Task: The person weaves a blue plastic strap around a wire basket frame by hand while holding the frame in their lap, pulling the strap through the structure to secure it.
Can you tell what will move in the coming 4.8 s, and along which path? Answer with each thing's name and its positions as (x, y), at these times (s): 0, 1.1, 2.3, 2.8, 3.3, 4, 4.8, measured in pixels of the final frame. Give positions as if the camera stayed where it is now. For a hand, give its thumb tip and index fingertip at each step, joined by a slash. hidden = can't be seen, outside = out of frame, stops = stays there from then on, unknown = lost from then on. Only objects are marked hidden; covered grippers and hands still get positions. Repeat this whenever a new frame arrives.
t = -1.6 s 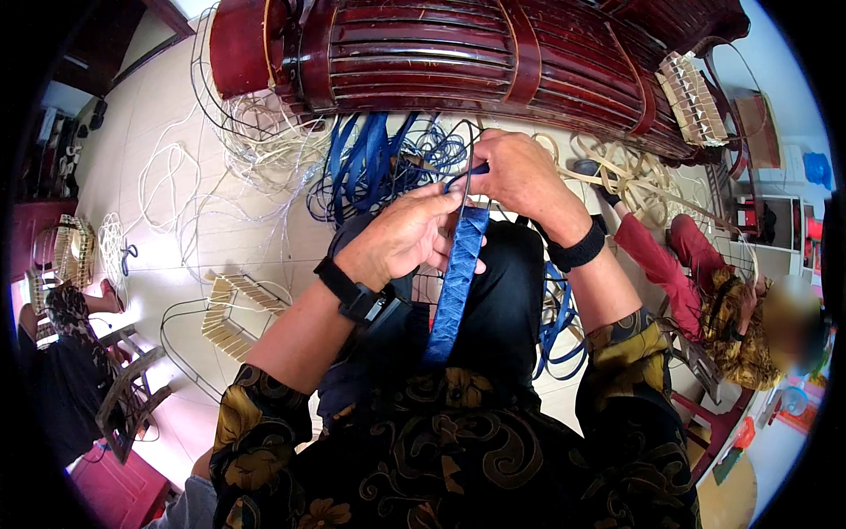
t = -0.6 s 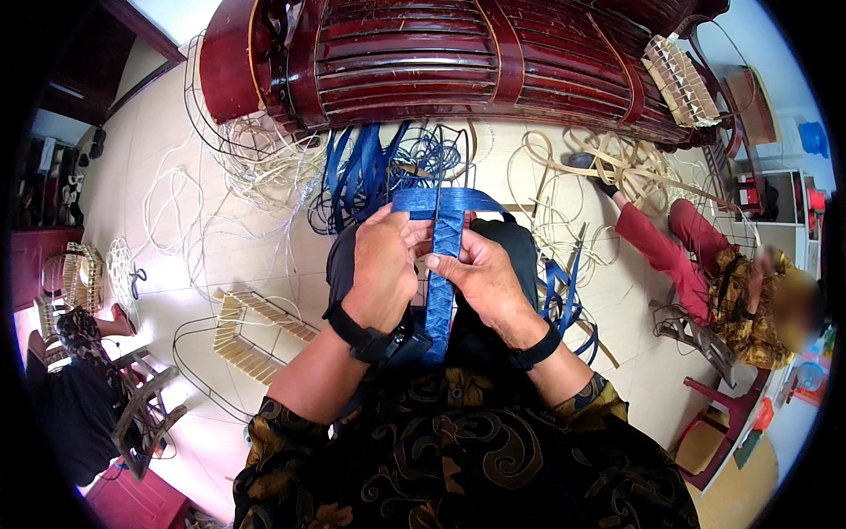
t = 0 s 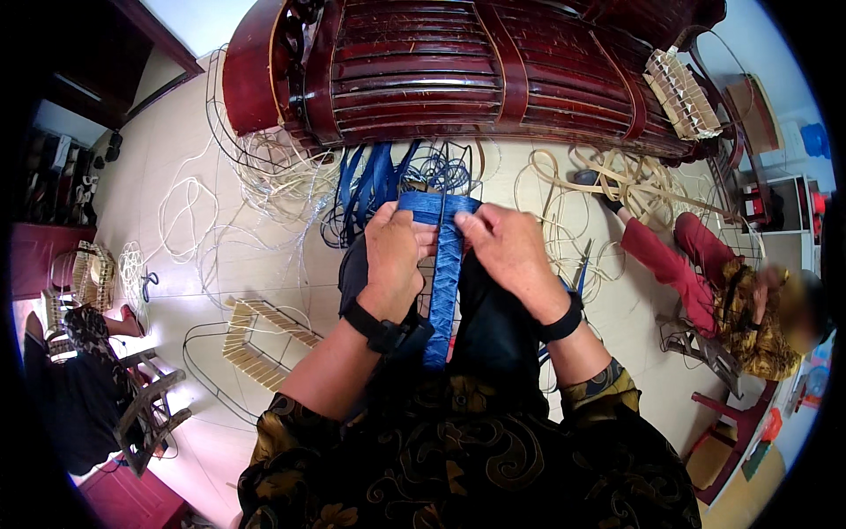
wire basket frame with blue-wrapped handle: (447, 258) (443, 268) (446, 268) (446, 267) (434, 272) (447, 267) (441, 270)
long blue plastic strap: (436, 204) (410, 206) (422, 187) (406, 195) (320, 237) (411, 187) (349, 225)
left hand: (409, 208)/(422, 205) (350, 183)/(369, 220) (450, 194)/(449, 169) (414, 160)/(416, 153) (160, 291)/(158, 291) (445, 174)/(441, 178) (225, 180)/(215, 170)
right hand: (460, 216)/(479, 232) (441, 228)/(435, 237) (441, 233)/(436, 241) (444, 232)/(439, 239) (429, 233)/(425, 242) (442, 235)/(437, 243) (438, 235)/(433, 242)

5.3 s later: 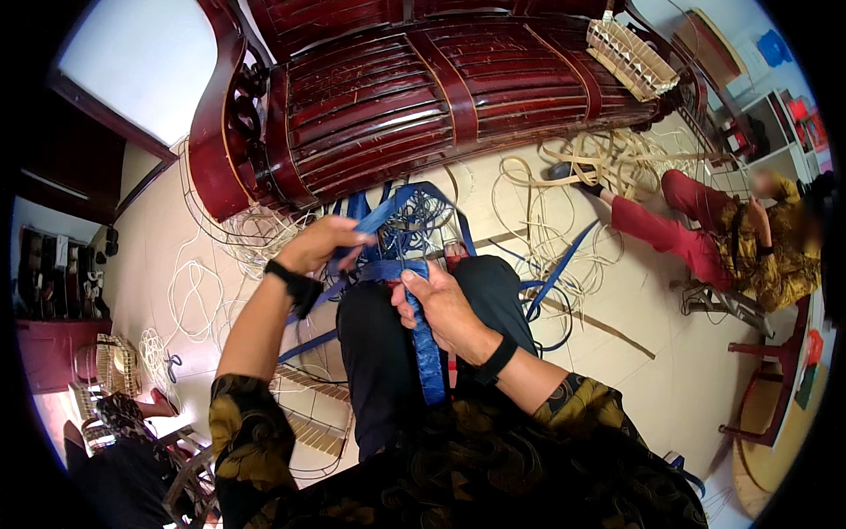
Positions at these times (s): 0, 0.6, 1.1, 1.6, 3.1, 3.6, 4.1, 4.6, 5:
wire basket frame with blue-wrapped handle: (419, 309) (421, 310) (428, 305) (419, 311) hidden (426, 311) (427, 320) (431, 344) (430, 347)
long blue plastic strap: (370, 225) (340, 289) (381, 249) (279, 285) (274, 336) (264, 348) (364, 282) (360, 314) (357, 316)
left hand: (363, 235)/(362, 247) (136, 439)/(127, 437) (410, 218)/(418, 218) (116, 376)/(122, 378) (119, 410)/(125, 412) (345, 301)/(373, 302) (401, 267)/(412, 301) (405, 303)/(412, 335) (405, 304)/(411, 335)

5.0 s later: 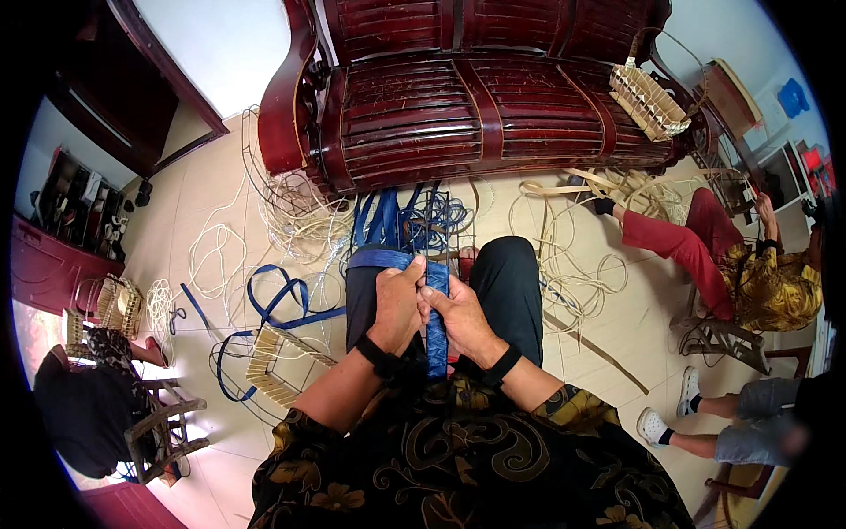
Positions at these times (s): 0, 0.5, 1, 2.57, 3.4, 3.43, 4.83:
wire basket frame with blue-wrapped handle: (435, 296) (435, 287) (419, 286) hidden (437, 275) stops
long blue plastic strap: (378, 258) (377, 255) (377, 245) (398, 214) (401, 248) (402, 248) (409, 251)
left hand: (420, 255)/(420, 283) (422, 251)/(424, 273) (403, 242)/(408, 269) (443, 222)/(424, 240) (432, 229)/(450, 236) (431, 229)/(449, 236) (426, 252)/(446, 256)
right hand: (423, 289)/(420, 284) (442, 266)/(441, 288) (425, 249)/(430, 261) (411, 232)/(417, 225) (462, 240)/(452, 236) (463, 239)/(453, 236) (465, 251)/(461, 251)

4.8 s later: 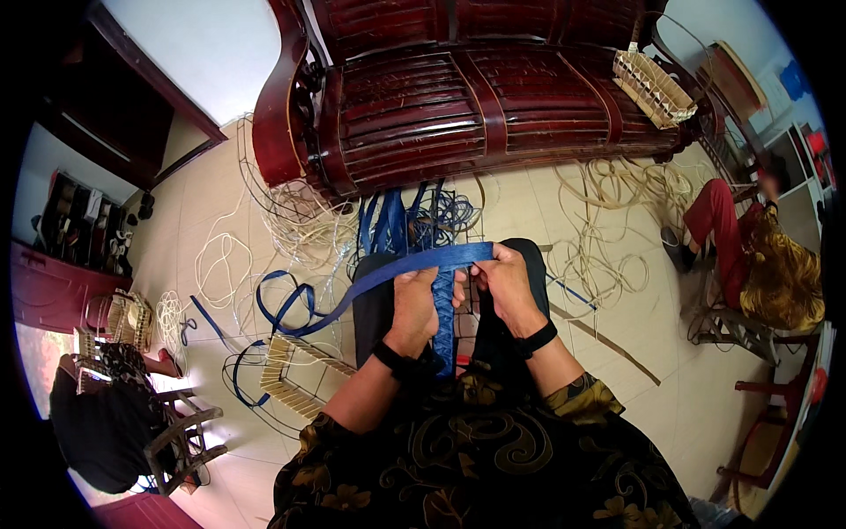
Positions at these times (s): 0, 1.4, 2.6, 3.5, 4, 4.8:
wire basket frame with blue-wrapped handle: (444, 291) (447, 281) (438, 295) (443, 297) (437, 301) (440, 311)
long blue plastic strap: (416, 262) (427, 204) (551, 260) (438, 188) (599, 261) (471, 259)
left hand: (434, 262)/(454, 265) (441, 251)/(448, 241) (428, 248)/(440, 238) (438, 253)/(450, 269) (425, 254)/(440, 271) (427, 259)/(443, 273)
right hand: (474, 259)/(470, 259) (443, 220)/(445, 192) (750, 293)/(741, 276) (450, 202)/(461, 171) (697, 284)/(692, 281) (484, 267)/(488, 256)

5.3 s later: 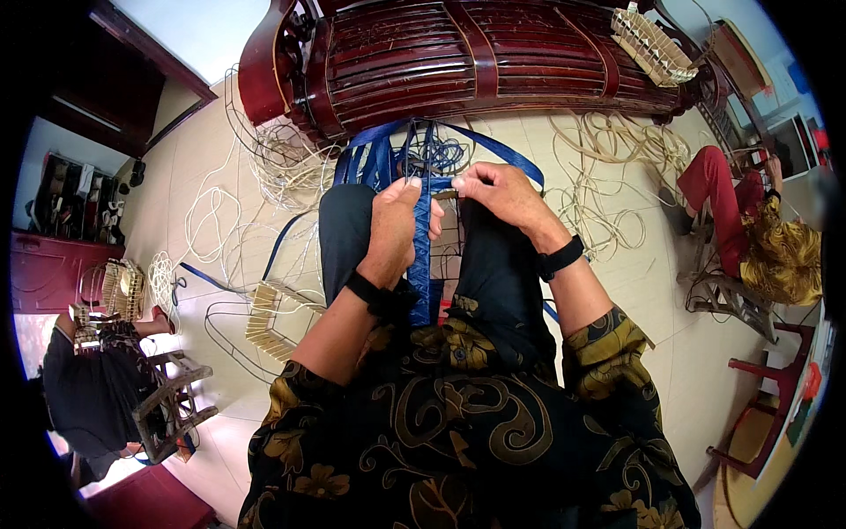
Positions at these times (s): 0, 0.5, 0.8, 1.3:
wire basket frame with blue-wrapped handle: (423, 231) (428, 232) (431, 235) (448, 246)
long blue plastic strap: (447, 184) (466, 185) (467, 197) (469, 152)
left hand: (414, 180)/(428, 194) (419, 185)/(437, 204) (423, 198)/(441, 223) (447, 245)/(462, 243)
right hand: (458, 181)/(465, 188) (489, 162)/(500, 158) (454, 139)/(468, 112) (492, 169)/(486, 136)

